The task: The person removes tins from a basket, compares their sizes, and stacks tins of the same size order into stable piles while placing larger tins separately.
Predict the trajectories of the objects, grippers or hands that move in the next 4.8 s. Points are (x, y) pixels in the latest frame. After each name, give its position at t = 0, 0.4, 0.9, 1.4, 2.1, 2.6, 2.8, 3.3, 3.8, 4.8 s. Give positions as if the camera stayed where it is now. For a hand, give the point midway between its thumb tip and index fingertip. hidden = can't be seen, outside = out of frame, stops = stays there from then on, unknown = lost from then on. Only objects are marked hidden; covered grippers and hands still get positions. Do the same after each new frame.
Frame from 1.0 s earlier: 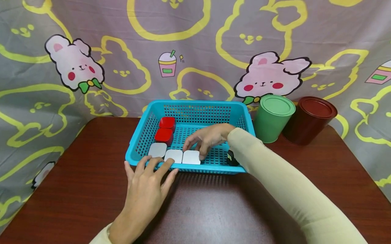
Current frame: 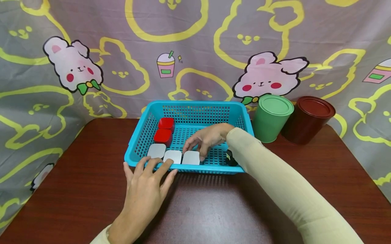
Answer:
square silver tin: (191, 159) (191, 158) (191, 159) (192, 158) (188, 144) (198, 130) (202, 126) (219, 121) (244, 126) (286, 140)
right hand: (190, 158) (190, 159) (191, 160) (190, 161) (188, 145) (196, 129) (200, 125) (218, 120) (243, 123) (287, 138)

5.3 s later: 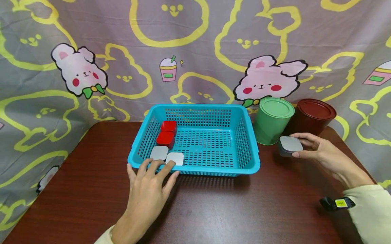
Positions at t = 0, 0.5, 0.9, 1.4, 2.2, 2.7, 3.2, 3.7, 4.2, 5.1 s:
right hand: (292, 145) (293, 151) (293, 152) (294, 151) (296, 144) (277, 136) (248, 125) (220, 114) (197, 110) (173, 131)

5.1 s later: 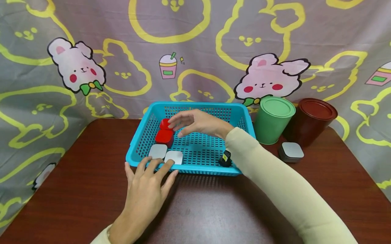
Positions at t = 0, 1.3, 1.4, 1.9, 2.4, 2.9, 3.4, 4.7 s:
square silver tin: (174, 157) (174, 157) (174, 157) (176, 157) (176, 158) (177, 157) (178, 158) (190, 135)
right hand: (172, 130) (173, 154) (173, 155) (175, 156) (175, 158) (176, 159) (176, 159) (188, 134)

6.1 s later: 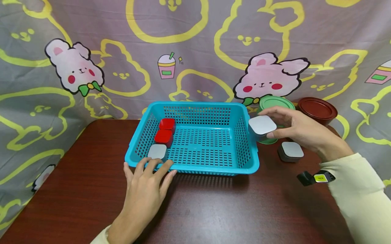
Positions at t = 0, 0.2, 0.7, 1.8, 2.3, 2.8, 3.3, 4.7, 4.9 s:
square silver tin: (262, 127) (272, 130) (287, 138) (294, 144) stops
right hand: (263, 125) (273, 127) (290, 135) (300, 143) (301, 143) (301, 141) (308, 140) (258, 126) (239, 126)

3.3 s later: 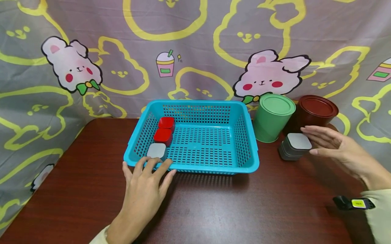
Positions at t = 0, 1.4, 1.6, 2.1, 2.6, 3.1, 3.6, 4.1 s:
right hand: (309, 139) (258, 125) (239, 124) (202, 121) (176, 121) (163, 137) (162, 145) (162, 149)

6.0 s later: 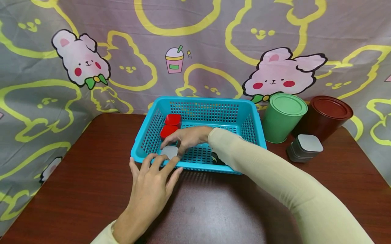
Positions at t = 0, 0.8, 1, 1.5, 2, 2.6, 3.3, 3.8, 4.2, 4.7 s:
square silver tin: (170, 152) (171, 150) (175, 147) (185, 135) (211, 121) (253, 117) (306, 126) (320, 135) (318, 137) (318, 138)
right hand: (168, 154) (170, 152) (174, 148) (184, 136) (209, 121) (251, 115) (305, 123) (322, 132) stops

